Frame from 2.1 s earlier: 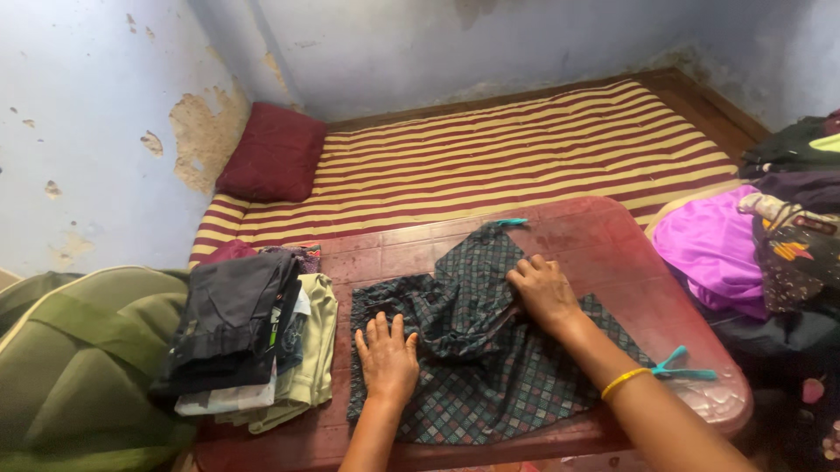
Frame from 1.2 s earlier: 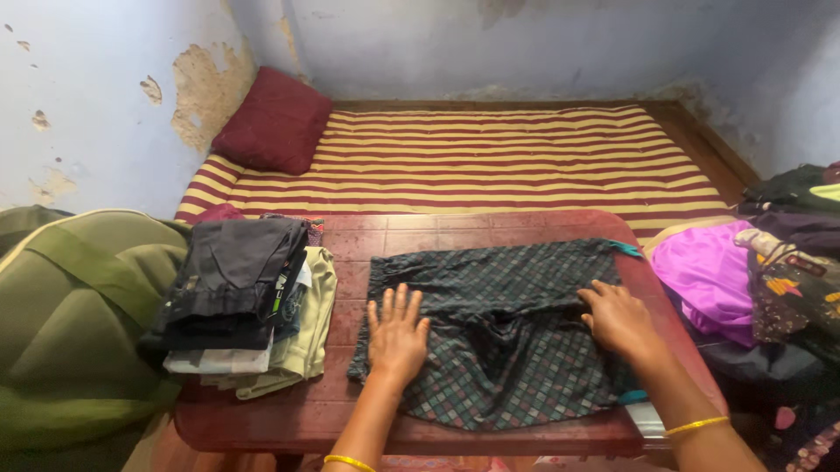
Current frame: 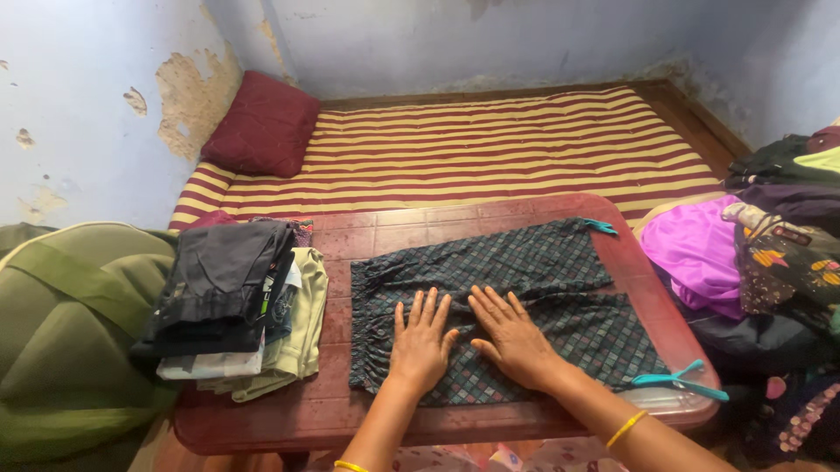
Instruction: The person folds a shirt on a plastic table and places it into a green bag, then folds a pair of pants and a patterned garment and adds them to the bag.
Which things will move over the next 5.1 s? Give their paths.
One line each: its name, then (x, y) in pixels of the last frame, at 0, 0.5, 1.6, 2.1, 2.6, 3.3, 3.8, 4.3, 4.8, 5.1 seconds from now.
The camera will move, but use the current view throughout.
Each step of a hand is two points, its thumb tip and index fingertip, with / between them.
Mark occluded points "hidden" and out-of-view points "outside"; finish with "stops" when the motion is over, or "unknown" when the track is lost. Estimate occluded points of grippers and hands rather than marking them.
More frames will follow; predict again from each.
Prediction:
dark checkered pants with teal ties: (496, 304) (499, 315) (485, 304) (499, 333) (473, 295) (482, 327) (484, 323) (488, 317) (493, 323) (496, 322)
left hand: (456, 332)/(446, 297) (391, 349)/(393, 309) (366, 380)/(385, 363) (367, 369)/(369, 350) (375, 323)/(357, 288) (348, 315)/(325, 303) (356, 314)/(337, 307) (353, 303)/(346, 295) (367, 309)/(344, 282) (366, 307)/(348, 275)
right hand: (475, 342)/(472, 297) (612, 300)/(628, 272) (630, 328)/(631, 319) (642, 325)/(637, 314) (577, 301)/(567, 286) (598, 316)/(596, 306) (599, 287)/(602, 270) (621, 268)/(629, 261) (611, 307)/(614, 306) (623, 307)/(631, 310)

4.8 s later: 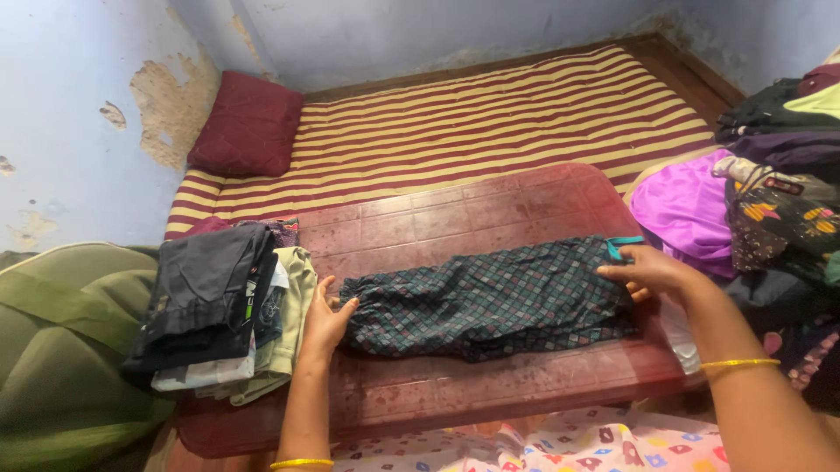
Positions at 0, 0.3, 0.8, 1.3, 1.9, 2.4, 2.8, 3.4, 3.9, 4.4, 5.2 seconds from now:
dark checkered pants with teal ties: (483, 302) (485, 300) (482, 308) (493, 300) (485, 306) (485, 308) (491, 303) (505, 306) (511, 299) (506, 300) (553, 294)
left hand: (356, 302)/(331, 278) (353, 301)/(331, 271) (411, 303)/(388, 267) (445, 335)/(438, 301) (403, 312)/(384, 284) (403, 310)/(384, 282) (424, 310)/(408, 279) (375, 308)/(346, 288) (385, 318)/(358, 320) (376, 306)/(355, 294) (484, 373)/(495, 342)
right hand: (601, 272)/(606, 271) (614, 271)/(624, 272) (572, 269)/(573, 263) (477, 341)/(466, 314) (587, 272)/(616, 238) (595, 285)/(623, 287) (606, 267)/(620, 261) (504, 314)/(503, 277) (479, 352)/(470, 311) (484, 334)/(476, 308) (534, 292)/(542, 275)

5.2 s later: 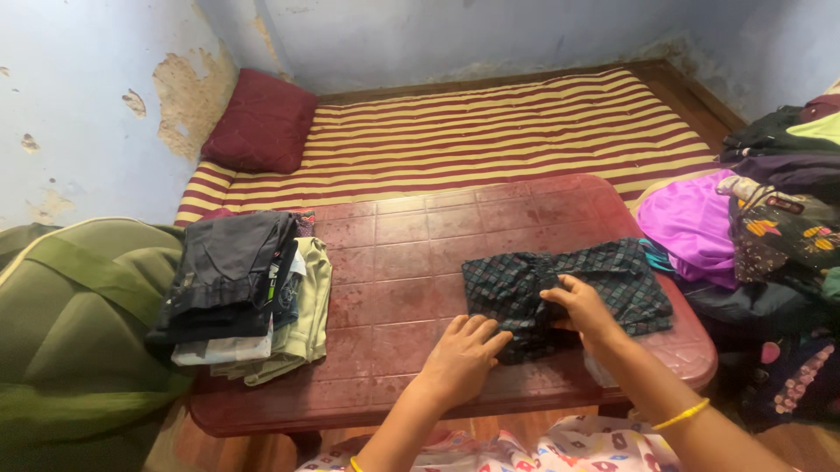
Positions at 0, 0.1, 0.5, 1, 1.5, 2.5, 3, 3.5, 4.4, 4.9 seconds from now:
dark checkered pants with teal ties: (564, 292) (566, 293) (565, 294) (568, 295) (572, 291) (505, 302) (494, 296) (460, 285) (473, 283) (501, 305)
left hand: (495, 363)/(509, 333) (492, 357)/(504, 341) (501, 358)/(498, 352) (519, 341)/(508, 299) (526, 351)/(515, 311) (497, 327)/(495, 287) (476, 291)/(481, 271) (426, 272)/(448, 264) (425, 285)/(423, 271) (439, 301)/(422, 266)
right hand: (545, 290)/(552, 276) (550, 295)/(556, 282) (552, 300)/(566, 278) (521, 315)/(523, 279) (523, 316)/(521, 284) (580, 298)/(597, 282) (546, 276)/(535, 275) (490, 251)/(476, 241) (478, 321)/(458, 289) (531, 292)/(524, 292)

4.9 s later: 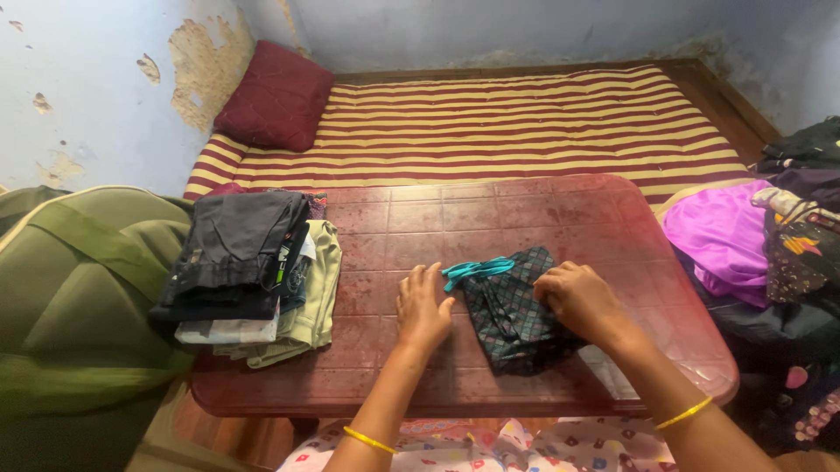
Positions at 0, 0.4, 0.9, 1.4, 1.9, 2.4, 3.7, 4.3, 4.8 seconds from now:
dark checkered pants with teal ties: (516, 309) (507, 310) (523, 306) (519, 310) (518, 310) (523, 310) (325, 293) (204, 221) (185, 244)
left hand: (451, 301)/(436, 263) (456, 298)/(442, 265) (456, 300)/(442, 265) (467, 303)/(457, 307) (474, 312)/(463, 313) (469, 310)/(462, 310) (259, 271)/(299, 239) (108, 284)/(121, 246) (129, 263)/(80, 257)
right hand: (548, 297)/(541, 297) (513, 313)/(516, 307) (497, 322)/(498, 304) (558, 284)/(570, 271) (553, 273)/(553, 280) (535, 291)/(535, 272) (349, 273)/(346, 236) (217, 183)/(212, 162) (186, 205)/(179, 182)

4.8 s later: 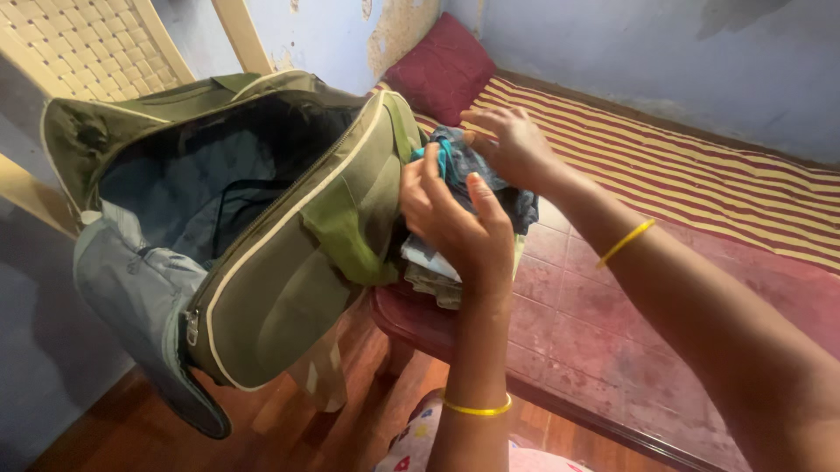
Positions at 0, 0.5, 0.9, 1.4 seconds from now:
dark checkered pants with teal ties: (475, 177) (477, 180) (480, 184) (508, 196)
left hand: (470, 176)/(427, 151) (441, 183)/(413, 172) (436, 187)/(402, 179) (677, 281)/(672, 228)
right hand: (466, 140)/(463, 116) (443, 211)/(434, 167) (463, 234)/(455, 195) (682, 377)/(685, 332)

